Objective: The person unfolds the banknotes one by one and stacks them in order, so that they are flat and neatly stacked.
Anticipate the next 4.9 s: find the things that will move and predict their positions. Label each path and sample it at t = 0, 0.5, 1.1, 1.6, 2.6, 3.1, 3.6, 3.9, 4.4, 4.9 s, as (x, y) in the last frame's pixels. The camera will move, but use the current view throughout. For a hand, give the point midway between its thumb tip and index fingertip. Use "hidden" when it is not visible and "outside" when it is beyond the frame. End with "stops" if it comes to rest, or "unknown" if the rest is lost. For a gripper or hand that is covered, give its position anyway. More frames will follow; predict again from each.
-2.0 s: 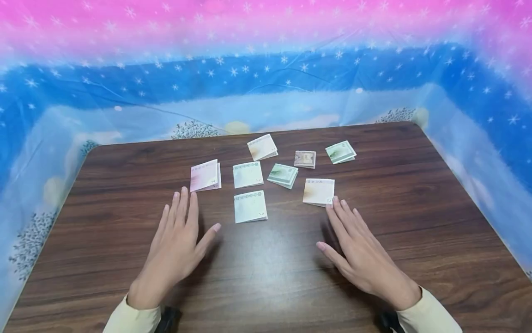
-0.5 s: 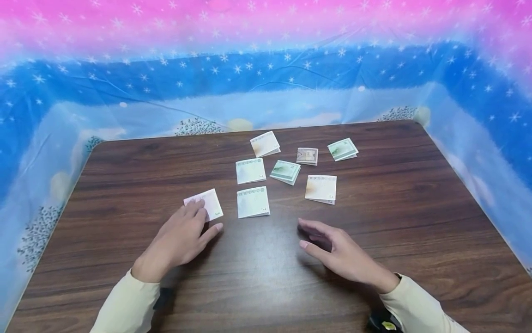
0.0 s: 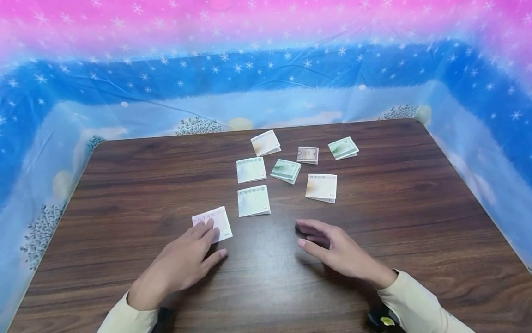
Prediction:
pink 100 banknote: (213, 225) (228, 243) (259, 239) (272, 235) (275, 231) (278, 227) (279, 225) (277, 227) (283, 231) (284, 227)
left hand: (220, 237) (233, 258) (263, 257) (274, 254) (278, 238) (282, 225) (279, 220) (278, 220) (280, 223) (272, 218)
right hand: (291, 228) (290, 227) (292, 222) (290, 218) (289, 218) (282, 216) (276, 218) (273, 221) (276, 223) (283, 220)

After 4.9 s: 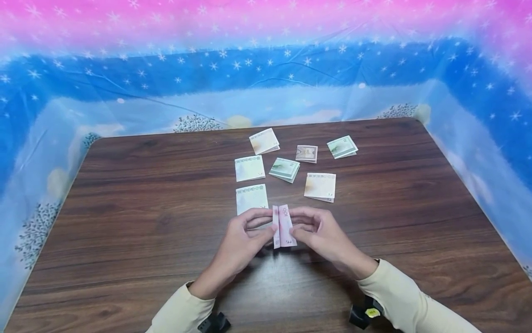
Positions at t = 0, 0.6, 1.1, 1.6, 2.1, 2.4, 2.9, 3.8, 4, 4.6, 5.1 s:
pink 100 banknote: (283, 227) (285, 228) (283, 233) (280, 239) (281, 238) (282, 238) (281, 248) stops
green 50 banknote: (252, 198) (252, 198) (252, 198) (252, 198) (252, 198) (252, 198) (252, 198) (262, 197) (264, 197) (267, 198) (272, 196)
left hand: (270, 217) (255, 223) (244, 233) (244, 238) (241, 240) (242, 239) (245, 213) (255, 213) (255, 215) (262, 204) (270, 187)
right hand: (282, 220) (295, 220) (302, 225) (302, 231) (304, 232) (303, 231) (287, 206) (276, 193) (277, 190) (278, 188) (270, 188)

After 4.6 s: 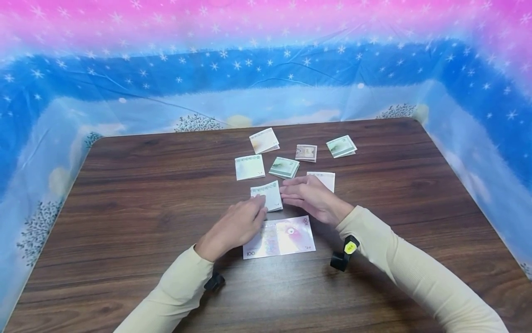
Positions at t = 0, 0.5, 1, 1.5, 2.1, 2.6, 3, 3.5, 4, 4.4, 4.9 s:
green 50 banknote: (267, 196) (272, 194) (269, 195) (270, 198) (276, 205) (277, 213) (278, 223) (278, 235) stops
left hand: (262, 203) (270, 185) (268, 185) (267, 192) (257, 201) (243, 215) (243, 225) (244, 239) (241, 242) (242, 238) (242, 190)
right hand: (278, 187) (270, 186) (267, 189) (267, 196) (284, 200) (298, 210) (301, 218) (300, 228) (301, 230) (301, 230) (291, 203)

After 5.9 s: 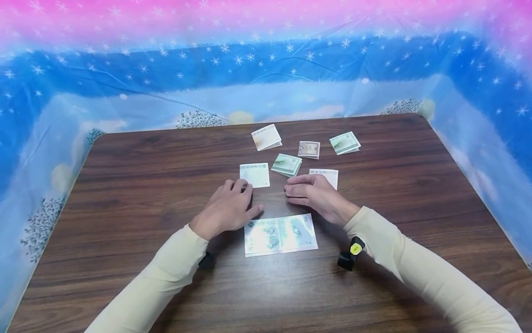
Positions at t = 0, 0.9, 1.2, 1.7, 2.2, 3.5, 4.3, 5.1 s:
green 50 banknote: (254, 176) (262, 190) (263, 191) (264, 192) (268, 190) (275, 201) (282, 206) (280, 219)
left hand: (253, 194) (257, 206) (259, 206) (262, 201) (268, 189) (270, 197) (257, 204) (246, 218)
right hand: (282, 185) (276, 184) (276, 185) (276, 185) (269, 185) (271, 199) (293, 201) (302, 211)

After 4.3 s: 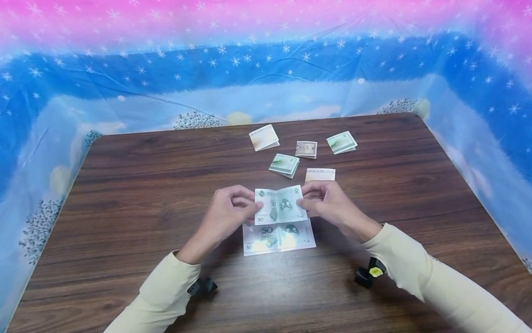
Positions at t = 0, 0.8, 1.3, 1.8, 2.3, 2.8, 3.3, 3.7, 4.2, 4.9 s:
green 50 banknote: (279, 205) (277, 218) (278, 228) (279, 232) stops
tan 20 banknote: (320, 176) (320, 176) (320, 176) (320, 176) (320, 176) (320, 176) (319, 180) (319, 183) (315, 185) (308, 188)
left hand: (255, 203) (244, 217) (243, 228) (244, 232) (242, 234) (245, 226) (244, 215) (243, 215) (244, 215) (249, 213)
right hand: (291, 200) (300, 210) (301, 221) (301, 225) (303, 225) (309, 206) (325, 181) (323, 178) (319, 181) (311, 179)

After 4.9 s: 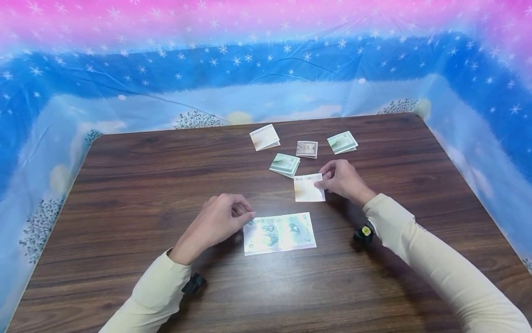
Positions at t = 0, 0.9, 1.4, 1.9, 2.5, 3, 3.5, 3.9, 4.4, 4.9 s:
tan 20 banknote: (309, 188) (285, 191) (279, 193) (276, 194) (277, 196) (274, 200) (275, 209) (278, 219) (278, 230) (279, 233)
left hand: (250, 213) (273, 201) (278, 194) (276, 193) (263, 192) (247, 197) (242, 209) (247, 218) (246, 230) (244, 234)
right hand: (311, 179) (288, 184) (275, 186) (272, 189) (277, 189) (290, 190) (296, 200) (299, 210) (299, 219) (300, 219)

